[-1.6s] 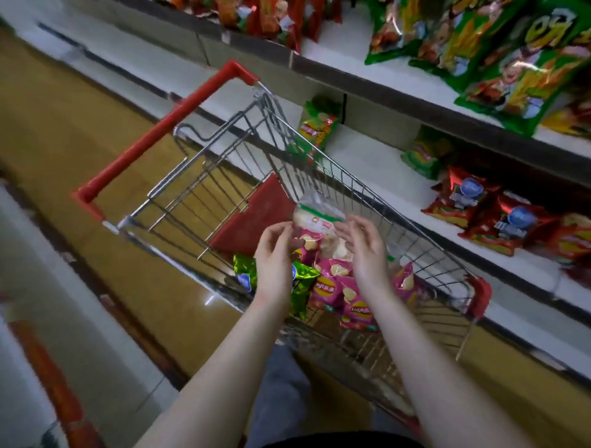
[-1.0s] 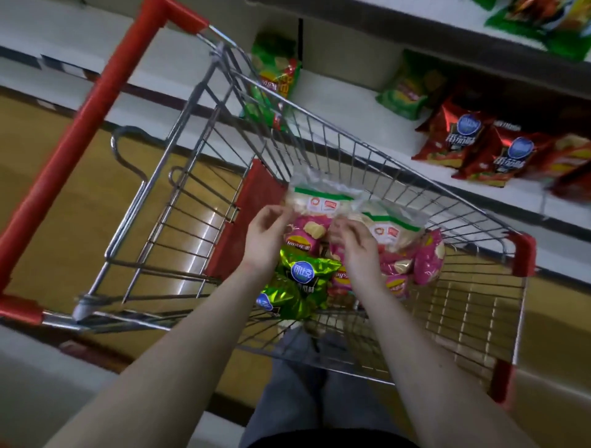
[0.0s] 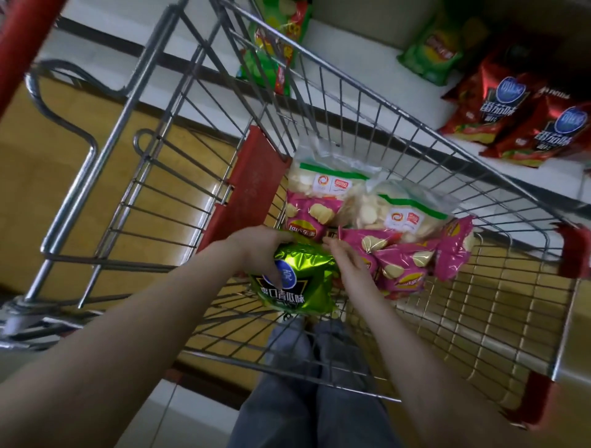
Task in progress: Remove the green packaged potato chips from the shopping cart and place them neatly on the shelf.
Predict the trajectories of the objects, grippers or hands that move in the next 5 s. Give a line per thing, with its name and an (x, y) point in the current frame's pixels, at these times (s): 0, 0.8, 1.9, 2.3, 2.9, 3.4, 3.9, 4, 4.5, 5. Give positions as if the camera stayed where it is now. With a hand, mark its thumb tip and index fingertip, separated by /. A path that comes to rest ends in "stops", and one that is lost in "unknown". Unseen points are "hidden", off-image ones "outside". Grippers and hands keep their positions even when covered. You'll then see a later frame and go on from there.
green cucumber chip bag: (295, 280) (396, 197) (428, 214) outside hidden hidden hidden hidden hidden hidden
green cucumber chip bag: (312, 265) (312, 265) (325, 273) (351, 202) hidden hidden hidden hidden hidden hidden
left hand: (281, 288)/(295, 238) (280, 170)/(284, 185) (340, 263)/(319, 249) (384, 176)/(350, 157) unknown
right hand: (325, 236)/(318, 236) (382, 200)/(404, 172) (404, 214)/(422, 196) (551, 135)/(580, 104) unknown

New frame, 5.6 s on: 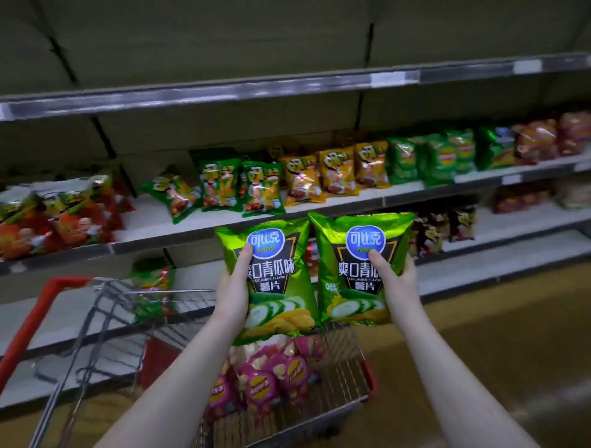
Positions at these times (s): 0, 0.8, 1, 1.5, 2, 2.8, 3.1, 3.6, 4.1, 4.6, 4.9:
green cucumber chip bag: (361, 269) outside outside outside outside outside (569, 195) (520, 197) (492, 199) (499, 196) (518, 190)
green cucumber chip bag: (270, 279) (535, 240) (563, 227) outside outside (541, 208) (513, 216) (480, 213) (469, 216) (472, 214) (488, 208)
left hand: (249, 242)/(252, 254) (564, 199)/(546, 210) outside/(558, 201) outside outside (556, 184)/(534, 191) (534, 203)/(514, 204) (493, 206)/(482, 202) (481, 211)/(464, 209) (490, 210)/(473, 213) (509, 202)/(487, 204)
right hand: (366, 252)/(381, 240) outside outside outside outside outside (562, 199)/(560, 197) (513, 197)/(512, 196) (487, 198)/(488, 200) (498, 198)/(499, 196) (516, 193)/(513, 191)

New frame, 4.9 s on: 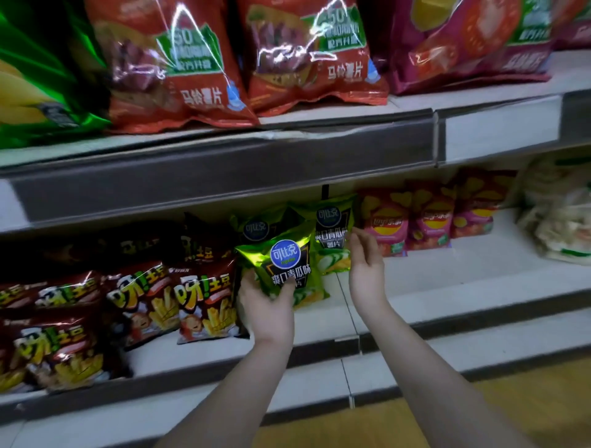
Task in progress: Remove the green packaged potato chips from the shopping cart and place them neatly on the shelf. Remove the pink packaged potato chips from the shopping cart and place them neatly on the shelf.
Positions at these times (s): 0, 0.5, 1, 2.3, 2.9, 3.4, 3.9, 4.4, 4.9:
left hand: (299, 271)/(261, 267) (234, 296)/(243, 266) unknown
right hand: (351, 237)/(347, 230) (324, 259)/(300, 244) unknown

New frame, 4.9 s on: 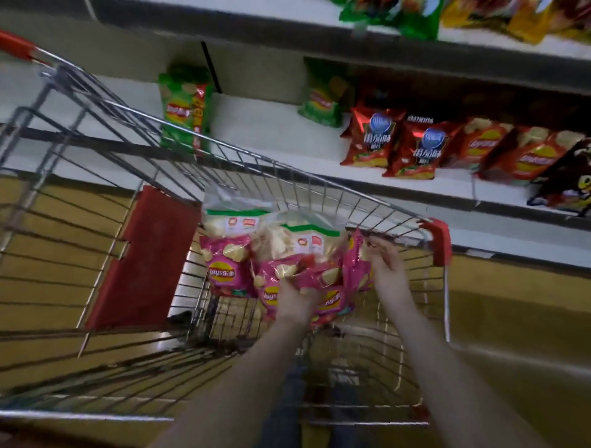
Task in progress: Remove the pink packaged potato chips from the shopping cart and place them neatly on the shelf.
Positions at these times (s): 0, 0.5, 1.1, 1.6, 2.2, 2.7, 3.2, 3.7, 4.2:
pink Lay's chip bag: (357, 263) (366, 266) (362, 287) (372, 256) outside outside hidden hidden hidden
pink Lay's chip bag: (325, 291) (331, 291) (325, 286) (286, 271) (417, 176) outside hidden hidden hidden
left hand: (326, 290)/(304, 278) (344, 303)/(319, 285) (339, 286)/(324, 271) (294, 253)/(249, 245) (482, 93)/(417, 104) unknown
right hand: (368, 245)/(365, 238) (383, 249)/(380, 234) (371, 287)/(359, 253) (385, 254)/(389, 237) outside unknown

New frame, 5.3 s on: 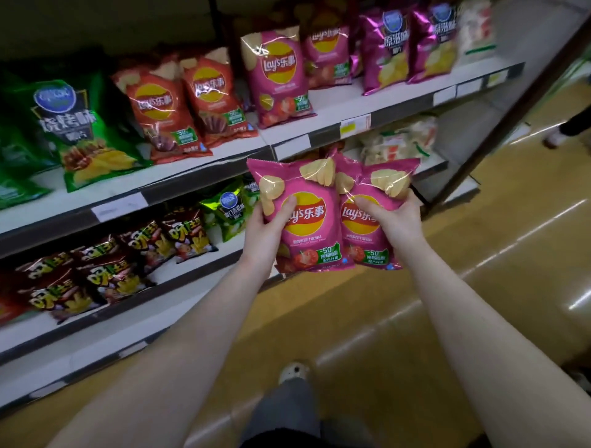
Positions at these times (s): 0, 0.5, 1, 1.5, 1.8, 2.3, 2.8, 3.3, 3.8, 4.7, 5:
pink Lay's chip bag: (371, 214) (367, 193) (359, 184) (336, 168) (327, 163) (324, 168) (317, 172) (317, 172) (317, 172) hidden hidden
pink Lay's chip bag: (301, 215) (324, 185) (338, 192) (309, 177) (304, 174) (309, 178) (311, 180) (311, 180) (311, 180) hidden hidden
left hand: (294, 196)/(284, 190) (330, 159)/(325, 158) (364, 179)/(341, 174) (326, 173)/(308, 170) (319, 173)/(305, 170) (324, 175)/(307, 173) (352, 160)/(343, 158) (373, 131)/(352, 123) outside unknown
right hand: (355, 200)/(383, 186) (372, 161)/(385, 151) (379, 158)/(386, 147) (349, 162)/(355, 151) (344, 163)/(351, 155) (345, 165)/(353, 154) (372, 150)/(367, 148) (389, 128)/(368, 124) (48, 414)/outside unknown

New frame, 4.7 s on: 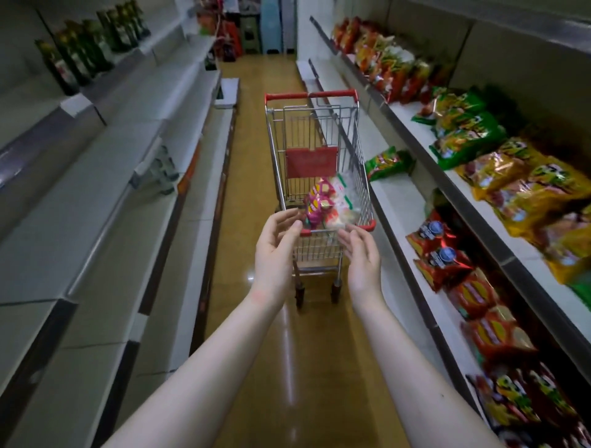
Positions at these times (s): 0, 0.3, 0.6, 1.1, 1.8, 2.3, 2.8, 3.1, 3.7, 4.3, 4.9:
pink Lay's chip bag: (320, 191) (320, 191) (320, 191) (320, 191) (323, 193) (321, 167) (320, 166) (325, 158) (364, 133) (424, 263) outside
pink Lay's chip bag: (316, 210) (316, 210) (316, 210) (316, 210) (316, 210) (318, 208) (321, 210) (337, 188) (376, 165) (417, 333) outside
left hand: (298, 219)/(300, 207) (278, 170)/(282, 164) (290, 148)/(293, 145) (312, 158)/(311, 158) (322, 196)/(318, 186) (325, 169)/(322, 161) (327, 158)/(320, 159) (333, 145)/(330, 148) (379, 112)/(377, 122) (470, 226)/(487, 236) outside
right hand: (349, 231)/(341, 225) (320, 190)/(314, 185) (319, 179)/(318, 179) (321, 190)/(323, 191) (313, 209)/(325, 216) (312, 198)/(324, 210) (311, 201)/(322, 205) (332, 178)/(338, 182) (376, 143)/(394, 160) (431, 294)/(472, 363) outside

